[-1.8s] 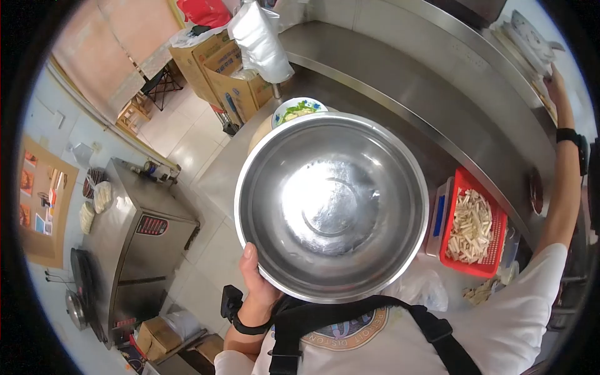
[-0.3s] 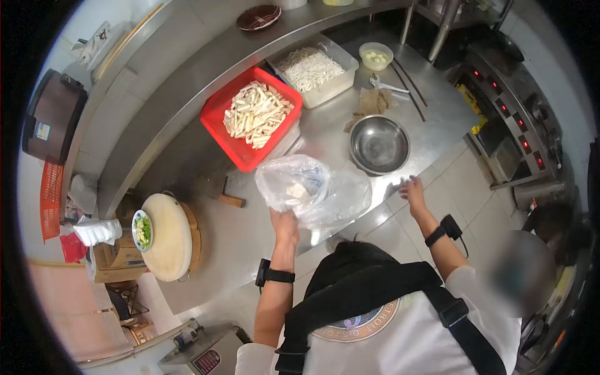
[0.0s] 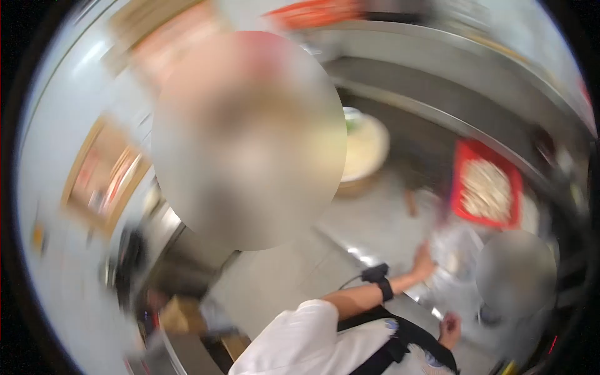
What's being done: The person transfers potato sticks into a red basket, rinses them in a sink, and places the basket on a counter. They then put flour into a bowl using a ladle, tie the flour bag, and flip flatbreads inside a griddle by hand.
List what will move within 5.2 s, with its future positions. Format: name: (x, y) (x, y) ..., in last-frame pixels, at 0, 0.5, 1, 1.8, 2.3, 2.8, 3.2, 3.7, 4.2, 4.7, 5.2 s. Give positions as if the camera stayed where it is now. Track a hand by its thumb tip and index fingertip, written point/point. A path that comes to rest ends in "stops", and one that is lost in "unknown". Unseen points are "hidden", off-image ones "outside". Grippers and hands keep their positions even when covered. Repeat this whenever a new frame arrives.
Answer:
left hand: (433, 264)/(427, 240) (296, 319)/(300, 314) (204, 338)/(207, 333) (155, 322)/(157, 321) (123, 351)/(122, 352) (108, 280)/(109, 279) (105, 269)/(108, 269) (108, 266)/(110, 265) (115, 279)/(118, 278) (120, 301)/(122, 301) (160, 324)/(161, 325)
right hand: (445, 319)/(447, 315) (348, 313)/(350, 313) (225, 311)/(223, 309) (151, 288)/(150, 289) (103, 263)/(103, 264) (94, 262)/(94, 262) (97, 274)/(96, 272) (88, 263)/(89, 262) (95, 272)/(96, 270) (96, 273)/(94, 272) (83, 299)/(83, 301)

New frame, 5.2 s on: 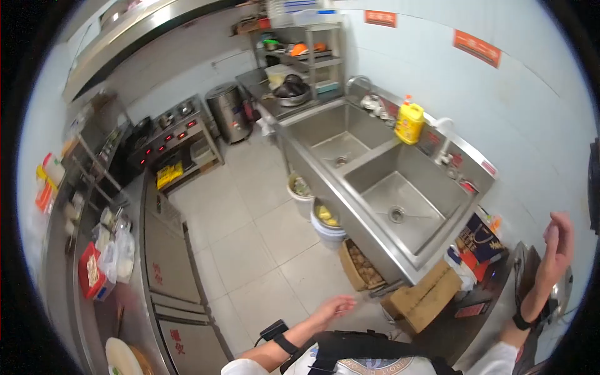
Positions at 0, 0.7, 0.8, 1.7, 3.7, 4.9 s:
brown cleaning rag: hidden hidden hidden (276, 94) (276, 94) (269, 75)
left hand: (346, 301)/(353, 298) (218, 245)/(224, 242) (216, 216)/(221, 214) (196, 129)/(197, 130) (257, 76)/(259, 76) (264, 70)/(268, 72)
right hand: (550, 232)/(549, 224) (159, 147)/(158, 144) (180, 105)/(171, 100) (242, 24)/(242, 22) (276, 33)/(285, 30) (257, 71)/(257, 75)

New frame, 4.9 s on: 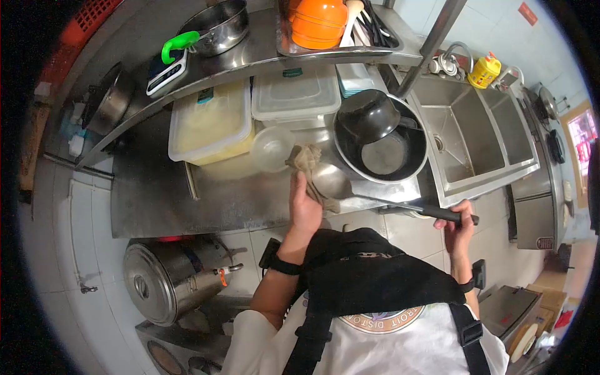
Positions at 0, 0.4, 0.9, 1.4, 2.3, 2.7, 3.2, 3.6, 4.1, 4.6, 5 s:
steel ladle with black handle: (384, 201) (382, 204) (459, 237) (485, 307) (492, 370) outside outside outside outside outside outside
brown cleaning rag: (306, 165) (337, 168) (325, 156) hidden hidden hidden hidden hidden hidden hidden hidden
left hand: (300, 173)/(309, 162) (337, 189)/(333, 184) (337, 182)/(330, 167) (484, 248)/(487, 245) (518, 328)/(515, 328) (503, 373)/(501, 366) (491, 372)/(492, 372) (492, 373)/(492, 374) (492, 373)/(491, 374) outside outside
right hand: (469, 207)/(455, 211) (444, 234)/(433, 227) (531, 260)/(517, 258) (484, 347)/(484, 337) (488, 374)/(486, 374) outside outside outside outside outside outside

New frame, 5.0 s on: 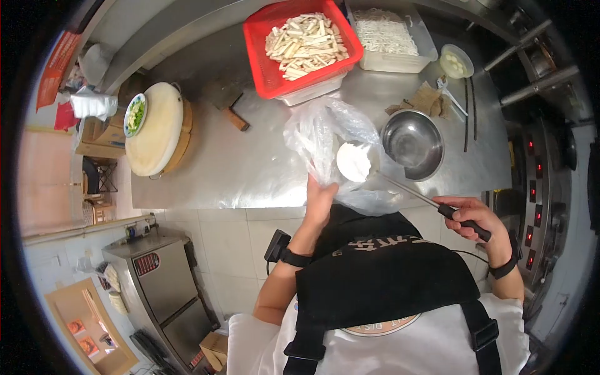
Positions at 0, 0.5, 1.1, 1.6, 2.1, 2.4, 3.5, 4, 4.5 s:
clear plastic bag of flour: (328, 141) (330, 147) (327, 150) (324, 152) (323, 154) (323, 152) (327, 151) stops
steel ladle with black handle: (409, 190) (454, 184) (441, 186) (449, 185) (362, 177) (381, 180) (448, 186) (459, 182) (458, 132)
left hand: (336, 187)/(323, 155) (331, 187)/(322, 157) (322, 194)/(315, 165) (321, 194)/(306, 162) (322, 198)/(304, 166) (323, 196)/(306, 165) (328, 192)/(313, 164) (326, 190)/(310, 170) (330, 192)/(312, 175)
right hand: (458, 216)/(438, 200) (466, 230)/(462, 207) (440, 230)/(444, 209) (459, 236)/(459, 208) (386, 216)/(375, 195) (408, 220)/(396, 197) (449, 233)/(452, 213) (455, 229)/(460, 209) (465, 172)/(468, 160)

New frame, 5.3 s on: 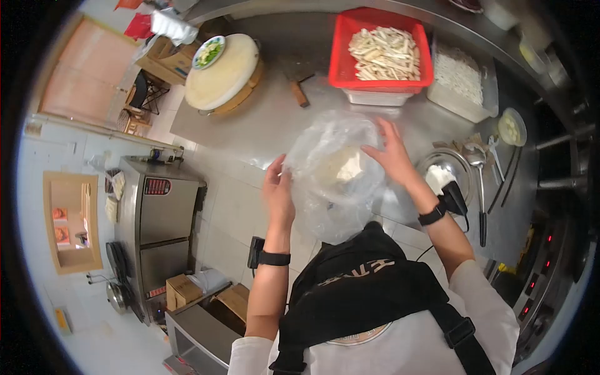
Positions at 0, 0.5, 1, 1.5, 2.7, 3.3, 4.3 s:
clear plastic bag of flour: (339, 164) (327, 169) (304, 172) (309, 179) (305, 171) (324, 137) (286, 139)
left hand: (288, 172)/(280, 157) (320, 212)/(309, 206) (296, 171)/(289, 149) (330, 187)/(311, 149) (303, 144)/(308, 138) (296, 93)/(299, 101) (275, 118)/(269, 110)
right hand: (374, 143)/(380, 120) (349, 134)/(353, 132) (326, 155)/(313, 133) (281, 176)/(274, 163) (319, 170)/(323, 155) (308, 170)/(301, 176) (277, 138)/(276, 121)

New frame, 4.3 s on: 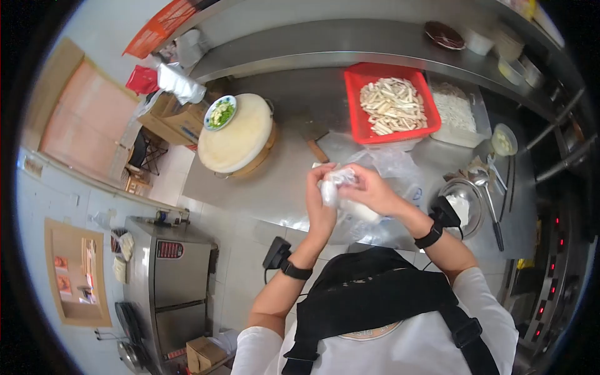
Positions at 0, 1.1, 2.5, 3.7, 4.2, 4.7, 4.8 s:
clear plastic bag of flour: (349, 197) (358, 190) (417, 192) (368, 211) (361, 222) (362, 220) (367, 218)
clear plastic bag with blue print: (386, 192) (372, 215) (359, 218) (346, 200) (357, 197) (368, 193) (368, 194)
left hand: (336, 179)/(330, 172) (345, 230)/(342, 196) (307, 213)/(311, 207) (290, 196)/(294, 192) (344, 176)/(341, 165) (363, 206)/(357, 183) (368, 206)/(364, 195)
right hand: (341, 196)/(336, 181) (387, 194)/(378, 184) (415, 161)/(408, 181) (402, 152)/(393, 159) (358, 201)/(344, 177) (358, 165)/(363, 174) (356, 169)/(363, 177)

